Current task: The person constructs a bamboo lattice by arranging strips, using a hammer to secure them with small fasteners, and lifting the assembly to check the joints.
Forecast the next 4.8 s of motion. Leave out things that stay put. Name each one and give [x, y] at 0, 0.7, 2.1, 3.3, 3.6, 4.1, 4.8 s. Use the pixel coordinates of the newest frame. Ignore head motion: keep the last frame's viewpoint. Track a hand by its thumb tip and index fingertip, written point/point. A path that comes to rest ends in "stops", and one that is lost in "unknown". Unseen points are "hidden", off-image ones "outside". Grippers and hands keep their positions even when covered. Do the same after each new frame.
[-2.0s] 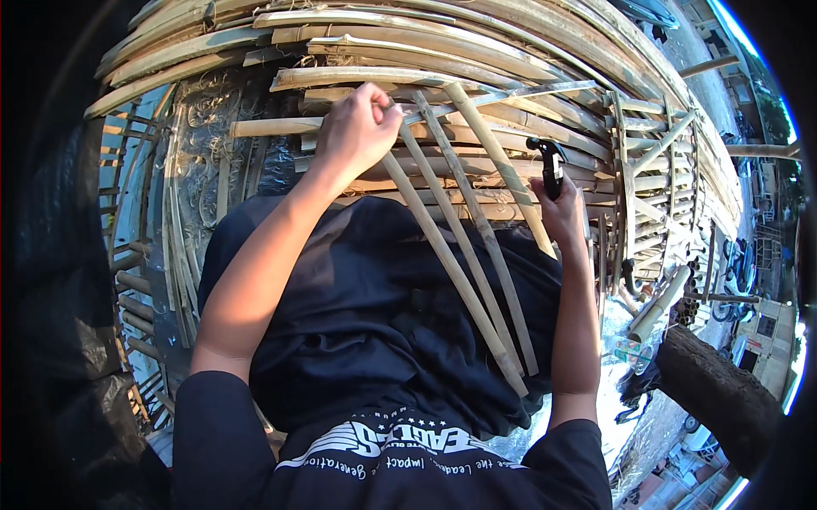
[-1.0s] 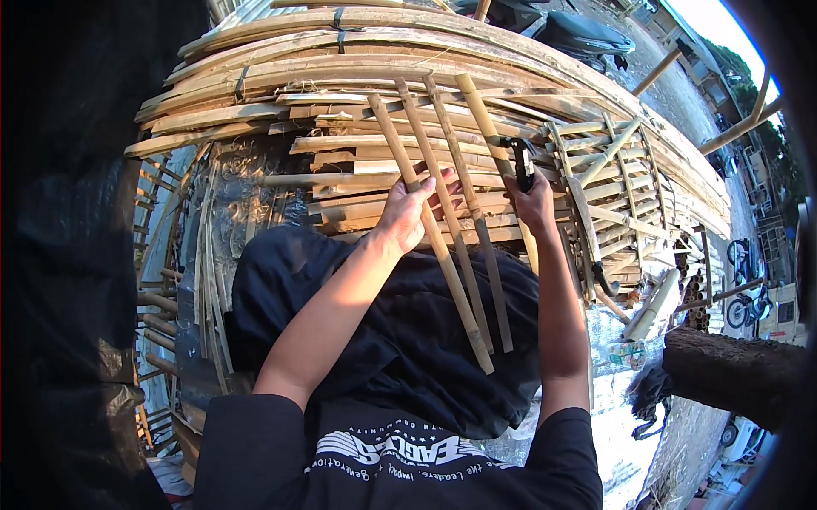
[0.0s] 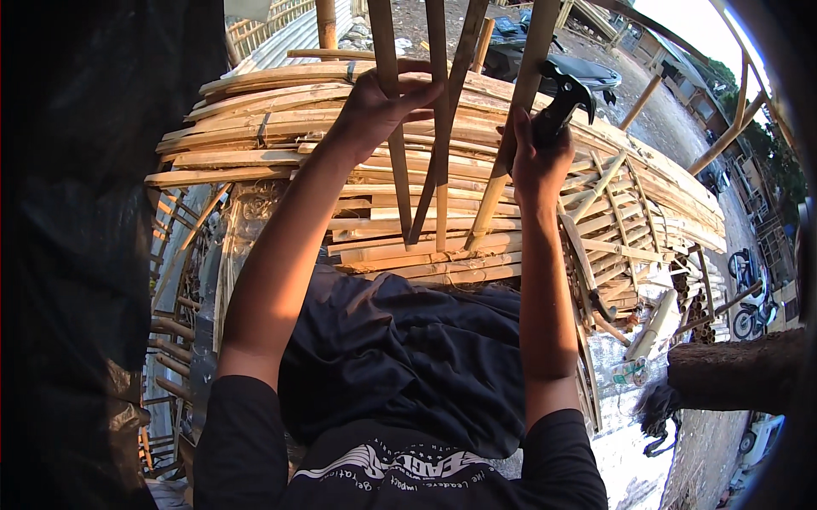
black claw hammer: [559, 107] [518, 194] [516, 244] [525, 244] [528, 240] [530, 234] [546, 245]
bamboo lattice of four slats nailed to a crosspiece: [453, 83] [458, 154] [462, 180] [484, 187] [482, 182] [486, 177] [497, 174]
left hand: [440, 90]/[439, 71] [439, 174]/[432, 157] [415, 156]/[422, 150] [437, 156]/[432, 125] [439, 150]/[432, 126] [445, 139]/[435, 113] [447, 143]/[434, 116]
right hand: [515, 109]/[525, 125] [492, 195]/[497, 197] [492, 233]/[506, 235] [505, 232]/[515, 234] [506, 229]/[516, 231] [507, 227]/[519, 225] [529, 229]/[535, 232]

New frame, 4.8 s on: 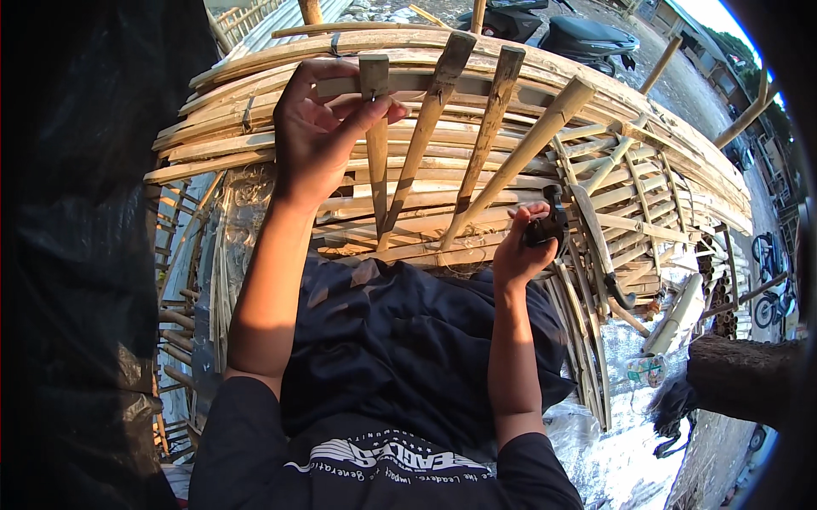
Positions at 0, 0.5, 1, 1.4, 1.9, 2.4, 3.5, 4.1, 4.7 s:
black claw hammer: [546, 226] [712, 156] [573, 73] [584, 1] outside outside outside [588, 4] [585, 6]
bamboo lattice of four slats nailed to a crosspiece: [457, 140] [447, 158] [413, 153] [395, 111] [392, 102] [390, 107] [391, 109] [392, 118] [404, 115]
left hand: [384, 108]/[364, 77] [357, 149]/[328, 114] [326, 143]/[304, 114] [310, 81]/[298, 47] [305, 54]/[302, 24] [301, 40]/[301, 12] [261, 28]/[289, 16] [277, 16]/[309, 15] [350, 160]/[364, 106]
right hand: [524, 206]/[533, 210] [622, 162]/[665, 153] [529, 133]/[558, 99] [530, 56]/[561, 31] [536, 14]/[582, 10] [534, 31]/[577, 36] [524, 35]/[571, 34] [530, 38]/[572, 33] [525, 41]/[563, 39]

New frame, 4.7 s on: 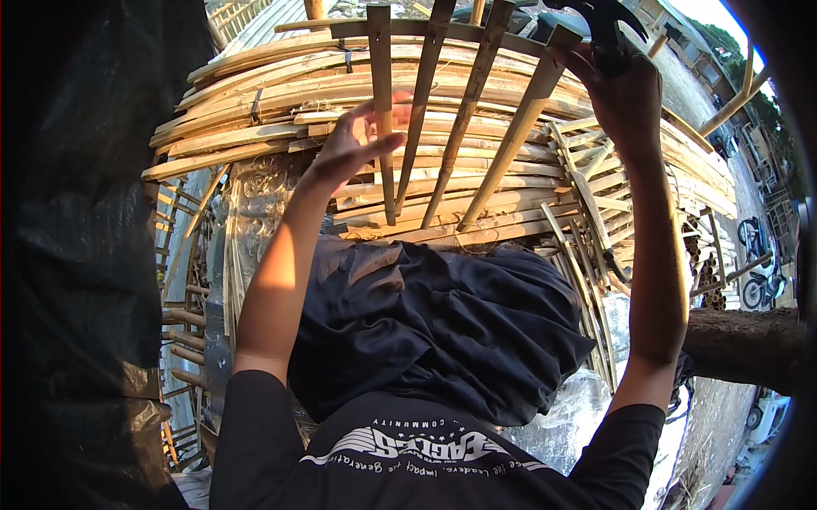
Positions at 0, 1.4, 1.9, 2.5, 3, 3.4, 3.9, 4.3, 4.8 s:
black claw hammer: [605, 31] [625, 25] [622, 18] [605, 24] [593, 23] [569, 19] [578, 35] [599, 53] [624, 320]
bamboo lattice of four slats nailed to a crosspiece: [453, 105] [459, 94] [450, 91] [444, 99] [454, 106] [441, 108] [448, 120] [460, 125] [477, 248]
left hand: [407, 140]/[410, 95] [403, 220]/[395, 236] [404, 221]/[398, 235] [404, 222]/[394, 234] [401, 212]/[376, 191] [528, 184]/[502, 141] [517, 174]/[491, 141] [490, 199]/[471, 152] [349, 260]/[370, 226]
right hand: [560, 54]/[584, 53] [564, 45]/[586, 44] [566, 39]/[592, 43] [553, 48]/[577, 46] [551, 46]/[583, 45] [529, 42]/[566, 44] [541, 57]/[571, 50] [558, 81]/[585, 73] [564, 258]/[604, 265]

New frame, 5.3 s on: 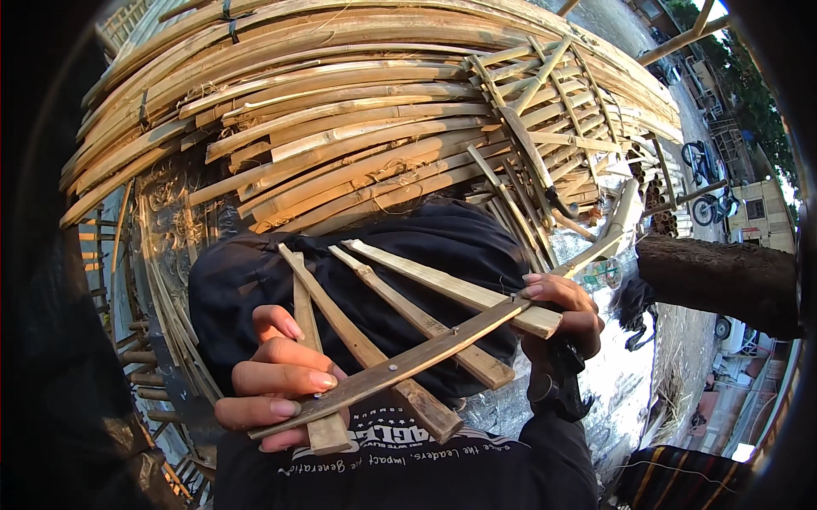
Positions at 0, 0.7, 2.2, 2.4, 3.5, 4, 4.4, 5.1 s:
black claw hammer: [566, 380] [572, 312] [617, 93] [623, 93] [595, 102] [607, 131] [631, 155] [668, 208]
bamboo lattice of four slats nailed to a crosspiece: [408, 331] [384, 304] [360, 102] [357, 123] [365, 88] [398, 102] [368, 88] [371, 143]
left hand: [270, 458]/[278, 401] [211, 377]/[233, 319] [398, 118]/[401, 164] [399, 126]/[414, 185] [274, 245]/[397, 146] [348, 222]/[398, 164] [328, 220]/[382, 148] [323, 203]/[345, 144]
right hand: [511, 324]/[550, 313] [503, 279]/[538, 275] [512, 60]/[536, 80] [523, 58]/[547, 74] [504, 82]/[536, 101] [525, 104]/[550, 104] [597, 108]/[592, 122] [573, 148]/[598, 134]

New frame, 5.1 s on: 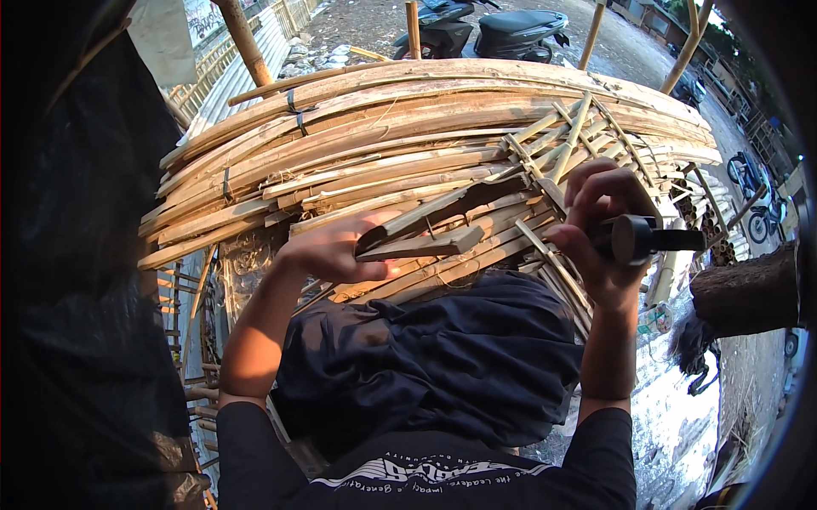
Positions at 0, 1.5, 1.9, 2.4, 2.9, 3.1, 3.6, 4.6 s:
black claw hammer: [641, 240] [544, 268] [657, 286] [558, 218] [518, 228] [511, 227] [492, 230] [494, 228]
bamboo lattice of four slats nailed to a crosspiece: [428, 227] [437, 253] [422, 268] [389, 257] [401, 258] [403, 261] [389, 251] [344, 220]
left hand: [393, 274]/[408, 229] [415, 280]/[428, 246] [374, 293]/[398, 228] [359, 257]/[378, 222] [377, 262]/[393, 232] [376, 264]/[393, 235] [367, 255]/[379, 219] [332, 258]/[344, 230]
right hand: [551, 215]/[573, 197] [506, 273]/[484, 238] [589, 284]/[589, 242] [532, 225]/[538, 230] [506, 235]/[513, 231] [502, 233]/[507, 227] [487, 240]/[496, 231] [490, 239]/[497, 228]

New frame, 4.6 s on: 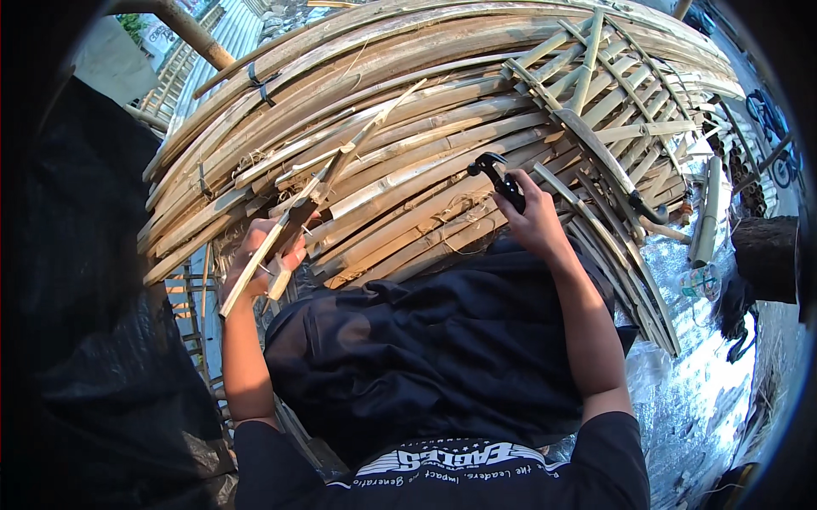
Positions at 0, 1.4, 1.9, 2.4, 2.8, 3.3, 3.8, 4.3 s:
black claw hammer: [500, 181] [508, 184] [500, 191] [481, 187] [433, 128] [434, 135] [430, 146] [432, 126]
bamboo lattice of four slats nailed to a crosspiece: [306, 204] [380, 208] [383, 212] [388, 210] stops
left hand: [300, 254]/[309, 216] [363, 214]/[365, 175] [386, 228]/[371, 173] [390, 227]/[374, 173] stops
right hand: [497, 196]/[505, 180] [504, 199]/[510, 181] [498, 207]/[502, 189] [474, 214]/[488, 201] [439, 147]/[439, 130] [443, 153]/[442, 130] [445, 161]/[440, 136] [441, 149]/[435, 114]

